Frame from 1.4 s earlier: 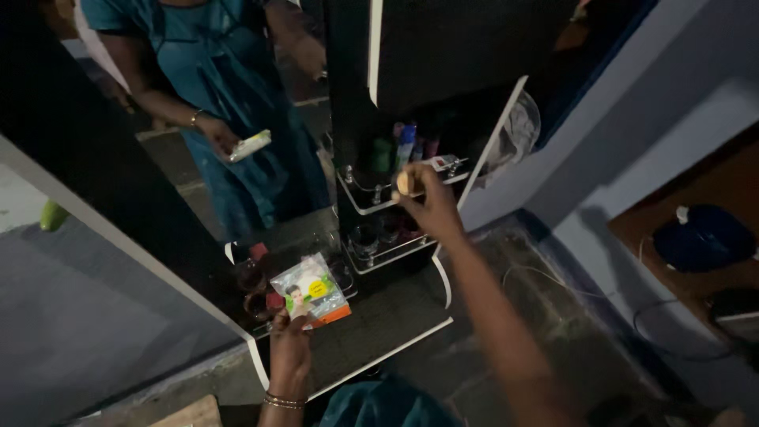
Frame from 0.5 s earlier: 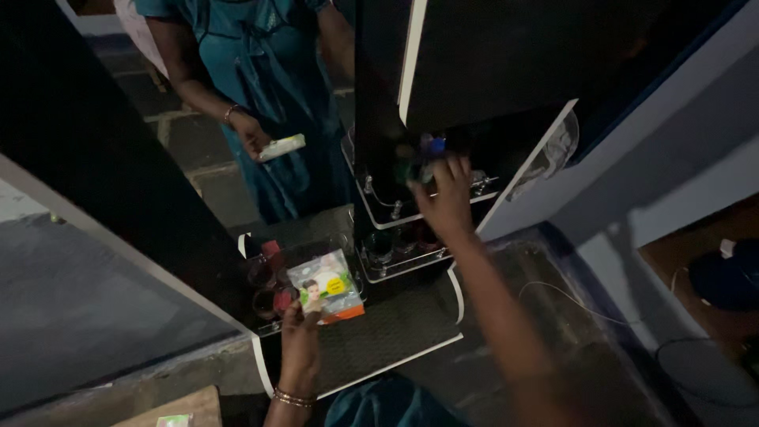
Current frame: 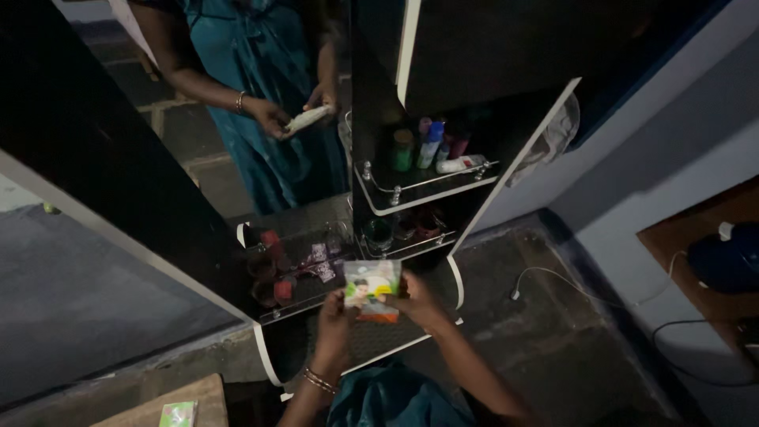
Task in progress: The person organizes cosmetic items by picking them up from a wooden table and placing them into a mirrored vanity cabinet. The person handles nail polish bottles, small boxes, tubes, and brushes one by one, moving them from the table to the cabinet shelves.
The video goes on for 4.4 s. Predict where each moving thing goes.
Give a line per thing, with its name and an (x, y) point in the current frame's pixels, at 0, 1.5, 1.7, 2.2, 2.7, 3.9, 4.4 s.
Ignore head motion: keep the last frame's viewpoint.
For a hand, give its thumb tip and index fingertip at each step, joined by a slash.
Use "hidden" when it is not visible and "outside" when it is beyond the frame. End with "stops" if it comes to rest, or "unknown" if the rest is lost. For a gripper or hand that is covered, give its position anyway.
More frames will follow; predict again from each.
clear plastic packet with yellow and orange label: (372, 289) (419, 332) (428, 309) (452, 276) (456, 277) (452, 283) (455, 288)
left hand: (358, 308)/(356, 291) (409, 334)/(406, 328) (401, 326)/(397, 309) (395, 317)/(392, 318) (394, 322)/(395, 324) (396, 335)/(393, 334) (395, 343)/(397, 342)
right hand: (381, 299)/(384, 275) (431, 331)/(430, 308) (445, 308)/(443, 291) (464, 279)/(467, 270) (462, 280)/(467, 272) (463, 292)/(471, 276) (465, 297)/(466, 288)

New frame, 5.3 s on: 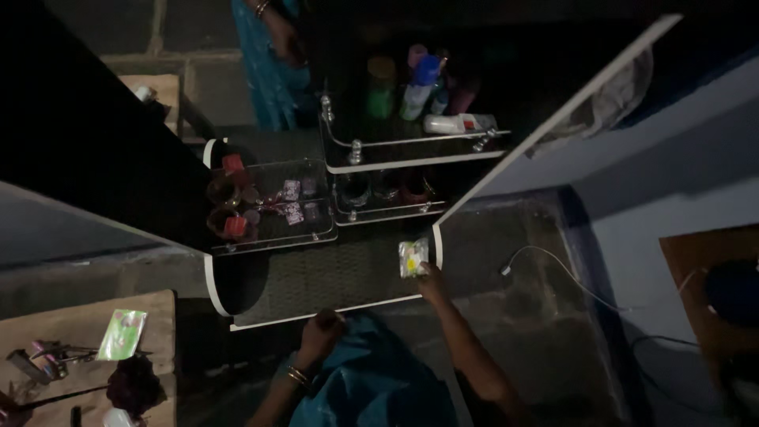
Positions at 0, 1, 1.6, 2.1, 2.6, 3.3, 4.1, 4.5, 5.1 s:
clear plastic packet with yellow and orange label: (414, 257) hidden (375, 219) stops
white rounded container: (119, 419) (119, 419) (119, 419) (119, 419) (119, 419) (119, 419) outside outside outside
slim black cosmetic tube: (76, 416) (76, 416) (76, 416) (76, 416) (76, 416) (76, 416) (76, 416) (76, 416) outside
left hand: (342, 322)/(341, 322) (333, 341)/(330, 339) (285, 398)/(286, 398) outside outside outside outside outside outside
right hand: (413, 272)/(417, 256) (404, 240)/(413, 213) (378, 311)/(388, 291) (278, 424)/(291, 401) outside outside/(164, 424) outside outside/(142, 423) outside

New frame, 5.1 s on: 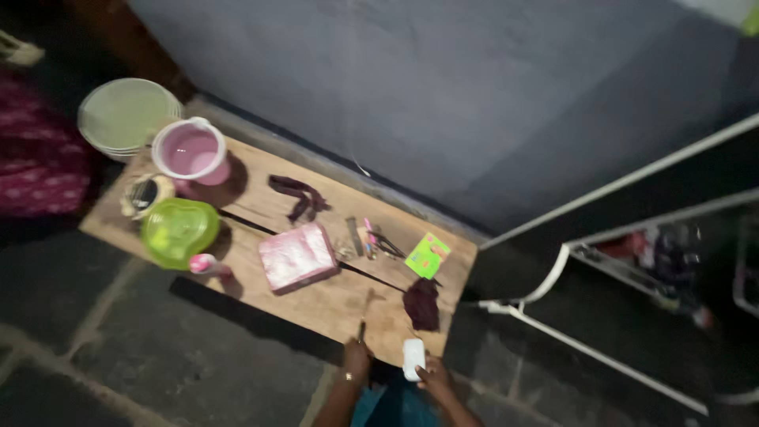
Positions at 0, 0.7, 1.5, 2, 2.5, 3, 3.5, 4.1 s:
white rounded container: (414, 358) (415, 369) outside outside (746, 397) (689, 361) (707, 361) (713, 369)
slim black cosmetic tube: (362, 332) (497, 384) outside outside outside outside outside hidden
left hand: (374, 347)/(363, 320) (420, 357)/(425, 354) outside/(659, 423) outside (726, 411)/(704, 387) (670, 351)/(656, 330) (688, 340)/(667, 351) (698, 346)/(662, 353)
right hand: (408, 359)/(409, 354) (444, 355)/(431, 346) outside outside outside outside outside outside

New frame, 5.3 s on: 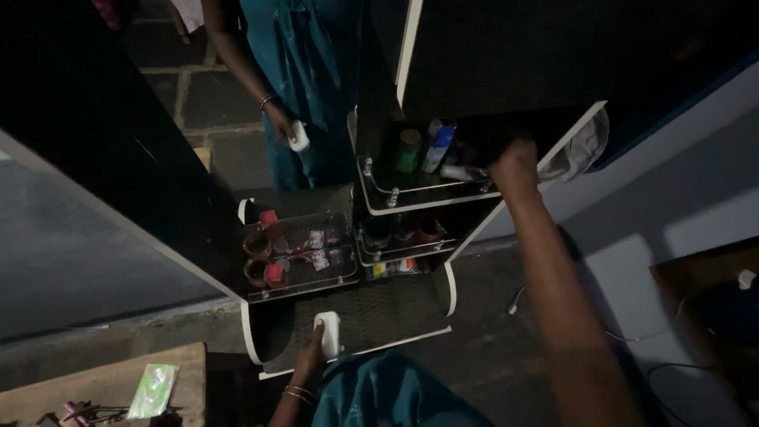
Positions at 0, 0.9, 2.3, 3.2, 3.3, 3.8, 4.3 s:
white rounded container: (327, 334) (329, 333) (342, 318) (432, 213) (432, 205) (422, 194) (412, 183)
left hand: (319, 321)/(335, 333) (322, 320)/(335, 328) (338, 311)/(343, 317) (421, 237)/(403, 217) (423, 239)/(408, 215) (426, 242)/(415, 211) (423, 239)/(410, 203)
right hand: (494, 141)/(492, 144) (501, 151)/(505, 130) (512, 166)/(516, 162) (442, 229)/(448, 206) (438, 220)/(451, 199) (434, 206)/(450, 197) (433, 206)/(437, 196)

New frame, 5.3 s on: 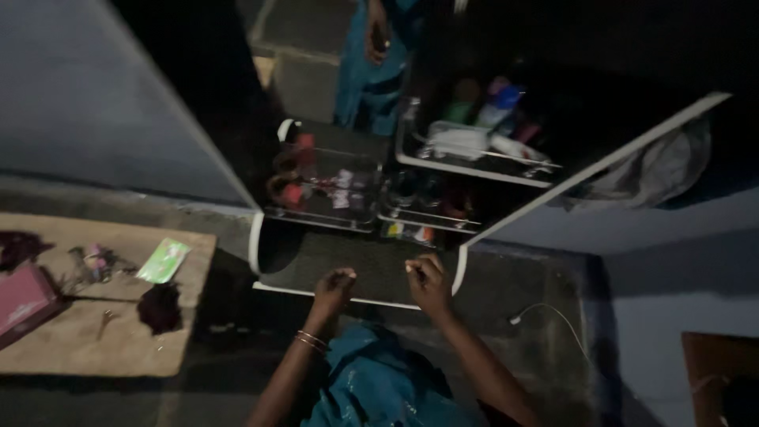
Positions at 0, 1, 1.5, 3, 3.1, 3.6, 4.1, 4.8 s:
bright pink cosmetic stick: (97, 255) (97, 255) (97, 255) (97, 255) (97, 255) (97, 255) (95, 269) (30, 280)
small bottle with blue label: hidden (99, 270) (99, 270) hidden hidden (110, 289) (98, 280) (56, 324)
left hand: (353, 275)/(353, 273) outside outside (105, 296)/(113, 287) (107, 300)/(112, 295) (74, 296)/(79, 294) (90, 260)/(93, 252) (22, 298)/(30, 289)
right hand: (410, 266)/(409, 263) (117, 414)/(120, 408) (127, 353)/(133, 354) (122, 292)/(124, 288) (122, 292)/(126, 287) (120, 296)/(124, 291) (93, 285)/(107, 283) (57, 329)/(63, 330)

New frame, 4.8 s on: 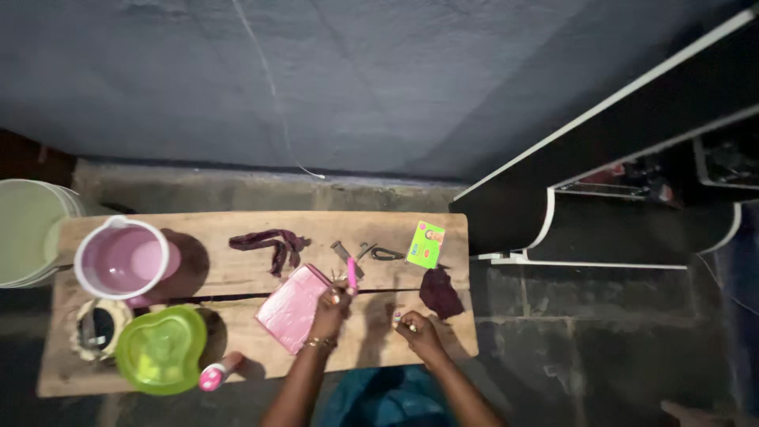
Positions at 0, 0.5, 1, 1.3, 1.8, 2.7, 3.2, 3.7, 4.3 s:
bright pink cosmetic stick: (351, 274) (430, 321) (611, 421) outside outside outside outside outside outside
peach cosmetic tube: hidden (400, 368) outside outside outside (644, 299) (750, 246) outside outside
small bottle with blue label: (397, 318) (455, 344) hidden hidden hidden hidden outside outside outside
left hand: (352, 293)/(352, 283) (425, 341)/(429, 333) outside outside outside (668, 277)/(665, 281) outside outside outside
right hand: (395, 323)/(399, 323) (455, 354)/(456, 330) outside outside outside outside outside outside outside

